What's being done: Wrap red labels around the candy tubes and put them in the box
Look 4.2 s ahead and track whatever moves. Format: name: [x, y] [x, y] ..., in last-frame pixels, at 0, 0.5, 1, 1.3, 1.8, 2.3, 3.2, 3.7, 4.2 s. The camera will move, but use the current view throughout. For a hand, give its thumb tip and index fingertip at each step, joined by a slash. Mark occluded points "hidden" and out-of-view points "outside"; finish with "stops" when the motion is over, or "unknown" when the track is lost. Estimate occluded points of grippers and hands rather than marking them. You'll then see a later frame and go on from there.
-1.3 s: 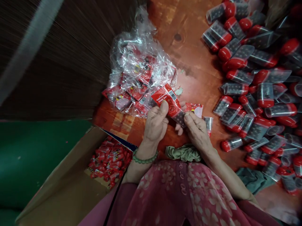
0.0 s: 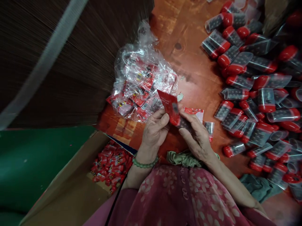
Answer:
clear candy tube with red cap: [183, 122] [207, 111] [210, 125] [205, 126] [215, 120] [226, 118] [211, 130] [205, 126] [234, 129]
red printed label sleeve: [169, 107] [182, 107] [187, 112] [189, 113] [193, 116] [191, 127] stops
left hand: [170, 115]/[171, 111] [177, 117]/[176, 117] [184, 123]/[184, 125] [186, 125]/[186, 129] [192, 132]/[194, 126] unknown
right hand: [180, 130]/[177, 115] [217, 113]/[203, 113] [187, 130]/[198, 126] [188, 128]/[194, 126] [198, 120]/[201, 119] [199, 120]/[207, 113] [193, 136]/[193, 130] [187, 130]/[189, 131] [206, 128]/[209, 127]

